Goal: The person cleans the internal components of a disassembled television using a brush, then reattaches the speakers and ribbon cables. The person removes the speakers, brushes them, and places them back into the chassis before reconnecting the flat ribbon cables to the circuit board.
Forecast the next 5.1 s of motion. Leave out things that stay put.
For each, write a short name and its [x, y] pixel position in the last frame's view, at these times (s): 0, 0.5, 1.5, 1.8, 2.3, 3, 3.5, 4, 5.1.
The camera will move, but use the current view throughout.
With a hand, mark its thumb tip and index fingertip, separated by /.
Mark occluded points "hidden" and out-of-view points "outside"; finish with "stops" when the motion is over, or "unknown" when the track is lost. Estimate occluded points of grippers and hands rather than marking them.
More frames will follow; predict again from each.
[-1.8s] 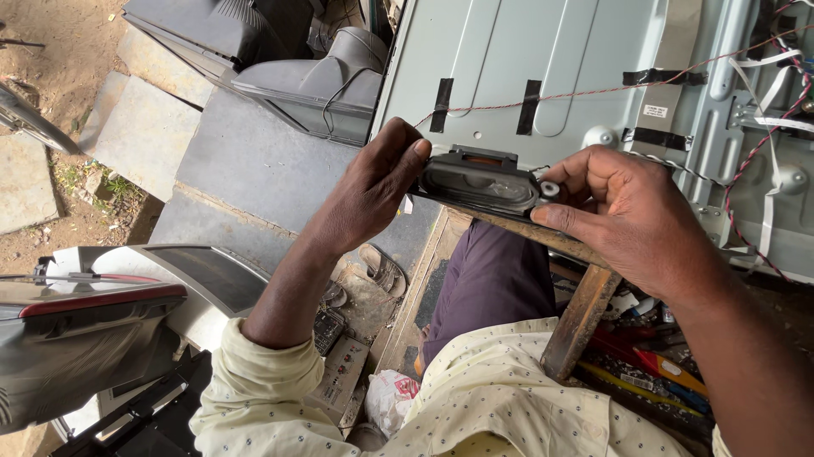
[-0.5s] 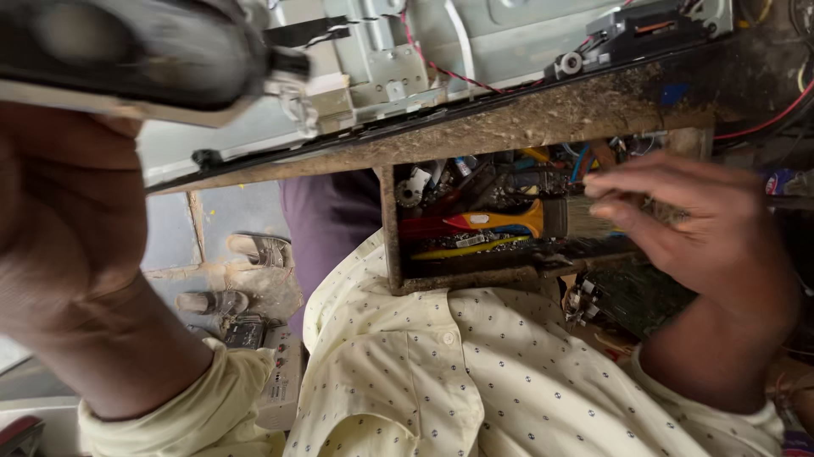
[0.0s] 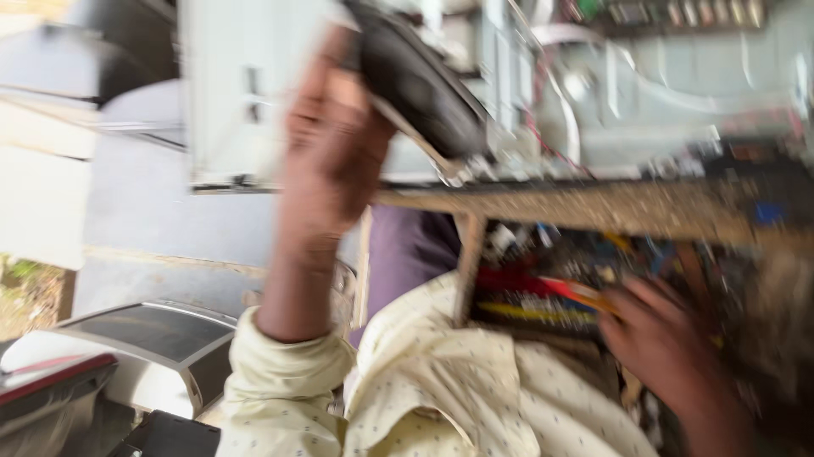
black oblong TV speaker: [417, 86] [473, 86] [487, 86] [480, 82] [447, 53] [412, 65] [499, 206] [568, 217] hidden
paintbrush with yellow and red handle: [598, 301] [725, 150] [652, 251] [647, 243] [604, 216] [677, 171] [575, 12] [315, 55] [300, 5]
left hand: [347, 101]/[346, 34] [430, 65]/outside [460, 95]/[479, 8] [453, 91]/[467, 8] [419, 84]/outside [376, 82]/outside [513, 253]/[519, 166] [538, 283]/[581, 225] [549, 277]/[589, 233]
right hand: [605, 314]/[603, 292] [750, 206]/[775, 199] [611, 243]/[631, 221] [631, 224]/[648, 207] [624, 217]/[644, 194] [696, 193]/[669, 163] [537, 4]/[530, 0] [253, 56]/[272, 47] [202, 4]/[228, 10]

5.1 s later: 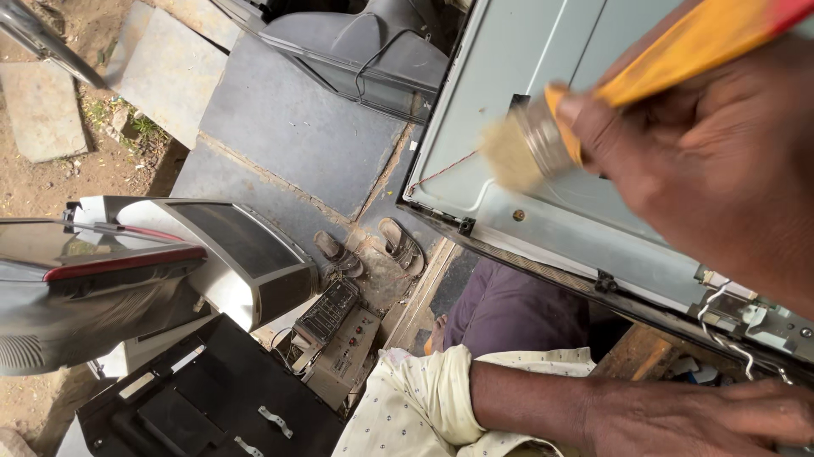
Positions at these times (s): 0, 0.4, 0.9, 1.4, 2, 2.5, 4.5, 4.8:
black oblong TV speaker: hidden hidden hidden outside [734, 344] [732, 337] [747, 378] [780, 437]
paintbrush with yellow and red handle: [604, 108] [532, 128] [584, 123] [511, 142] [523, 100] [520, 45] [577, 31] [643, 176]
left hand: outside outside outside outside [745, 415]/[701, 308] [741, 407]/[689, 295] outside/[741, 352] outside
right hand: [580, 124]/[586, 128] [502, 165]/[521, 152] [558, 178]/[563, 141] [473, 167]/[481, 146] [487, 146]/[506, 126] [500, 74]/[528, 76] [640, 11]/[611, 5] [616, 190]/[643, 181]

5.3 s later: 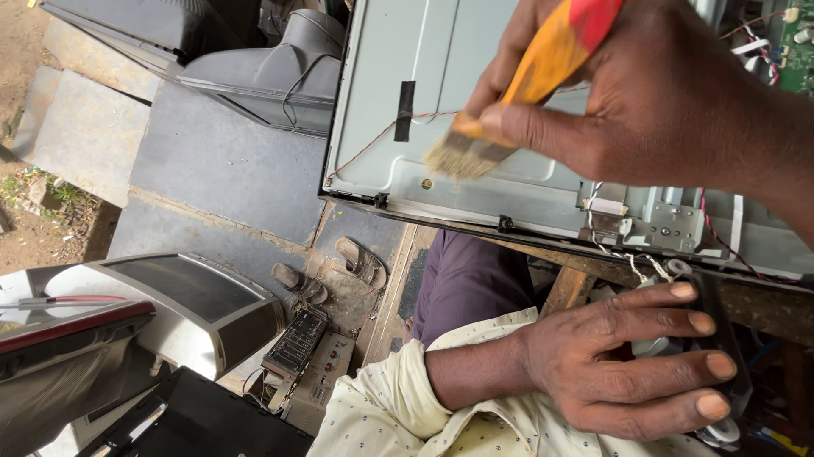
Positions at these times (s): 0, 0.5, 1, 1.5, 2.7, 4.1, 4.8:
black oblong TV speaker: [710, 349] [715, 356] [584, 159] [543, 121] [528, 105] [509, 135] [459, 191]
paintbrush with yellow and red handle: [521, 91] [552, 129] outside [788, 179] outside [649, 359] [649, 359]
left hand: [705, 397]/[722, 391] [714, 407]/[734, 402] [577, 207]/[509, 131] [521, 138]/[459, 102] [492, 105]/[426, 49] [460, 116]/[459, 52] [393, 171]/[399, 169]
right hand: [517, 133]/[531, 114] [546, 150]/[545, 114] [771, 157]/[789, 118] [779, 190]/[799, 144] outside [572, 188]/[559, 172] [533, 210]/[534, 203]

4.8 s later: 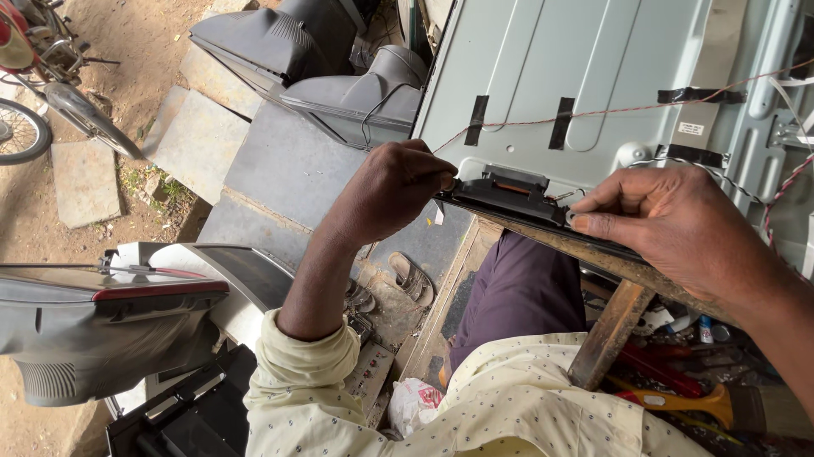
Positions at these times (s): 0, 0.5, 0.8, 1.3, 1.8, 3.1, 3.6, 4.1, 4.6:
black oblong TV speaker: [506, 199] [503, 203] [504, 204] [497, 205] [499, 210] [495, 209] [495, 213] [492, 209] [483, 188]
left hand: [448, 175]/[453, 176] [444, 183]/[453, 181] [442, 184]/[451, 182] [440, 190]/[443, 188] [437, 191]/[442, 193] [434, 191]/[441, 193] [429, 194]/[434, 191] [427, 189]/[430, 188] [390, 175]/[389, 156]
right hand: [576, 222]/[578, 217] [576, 228]/[578, 223] [571, 231]/[574, 219] [564, 231]/[569, 223] [566, 237]/[570, 227] [572, 239]/[573, 229] [572, 239]/[574, 228] [566, 234]/[576, 227] [640, 270]/[649, 261]

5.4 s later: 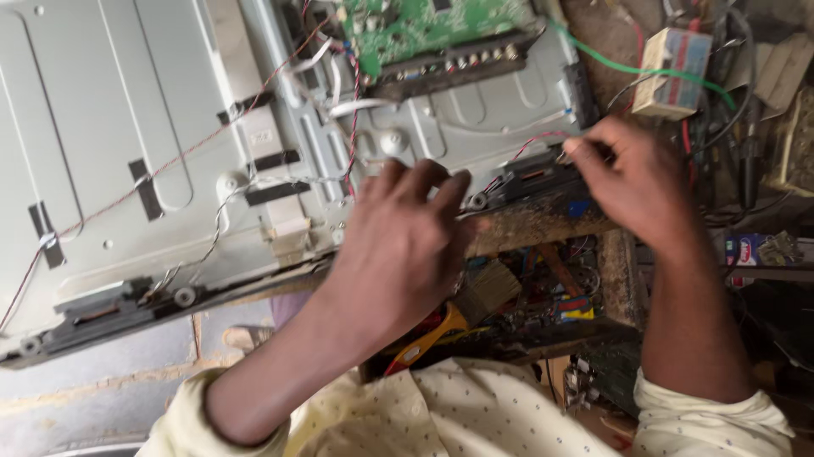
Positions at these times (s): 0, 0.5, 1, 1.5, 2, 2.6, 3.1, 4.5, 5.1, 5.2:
black oblong TV speaker: [532, 179] [543, 179] [552, 171] [498, 136] [473, 117] [468, 112] [457, 108] [459, 106] [467, 113] [469, 111]
paintbrush with yellow and red handle: [443, 324] [443, 324] [443, 324] [443, 324] [442, 343] [584, 161] [586, 171] [571, 106] [604, 126] [639, 84]
left hand: [475, 224]/[456, 192] [518, 209]/[478, 202] [520, 202]/[489, 192] [465, 139]/[446, 167] [448, 140]/[439, 164] [449, 166]/[422, 116] [446, 167]/[418, 115] [460, 172]/[427, 124] [469, 176]/[436, 127] [470, 175]/[436, 127]
right hand: [572, 147]/[584, 146] [563, 144]/[588, 157] [578, 143]/[587, 162] [561, 187]/[561, 193] [485, 338]/[462, 312] [599, 184]/[606, 148] [615, 183]/[610, 170] [588, 127]/[589, 100] [631, 133]/[622, 105] [651, 131]/[644, 103]

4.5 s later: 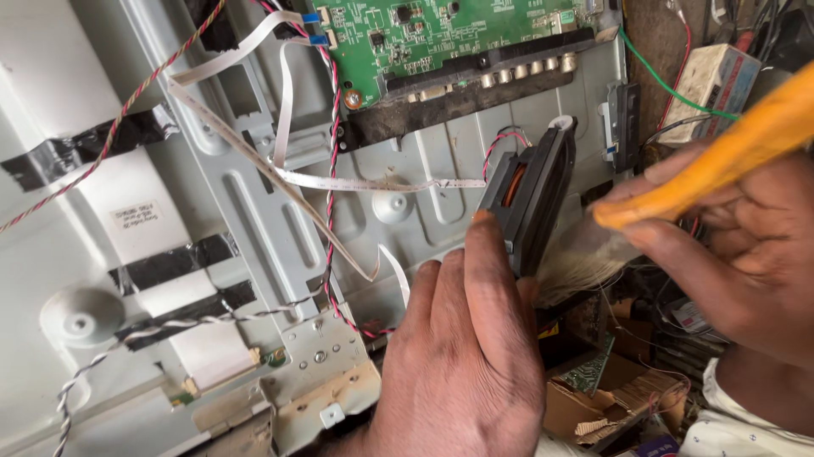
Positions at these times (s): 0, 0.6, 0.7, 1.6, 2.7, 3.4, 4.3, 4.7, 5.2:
black oblong TV speaker: [530, 197] [530, 199] [533, 194] [546, 200] [545, 199] [563, 194] [566, 194] [562, 193] [559, 196]
paintbrush with yellow and red handle: [668, 193] [692, 216] [733, 156] outside outside outside outside outside outside
left hand: [519, 296]/[477, 224] [526, 293]/[480, 219] [526, 291]/[479, 217] [517, 279]/[470, 208] [515, 270]/[475, 204] [513, 261]/[482, 202] [514, 244]/[480, 193] [515, 251]/[485, 195] [512, 253]/[486, 200]
right hand: [668, 214]/[663, 169] [705, 218]/[694, 175] [715, 209]/[706, 167] [730, 200]/[737, 191] [755, 200]/[790, 171] [776, 222]/[809, 204] [689, 219]/[721, 200] [777, 208]/[794, 182] [808, 256]/outside

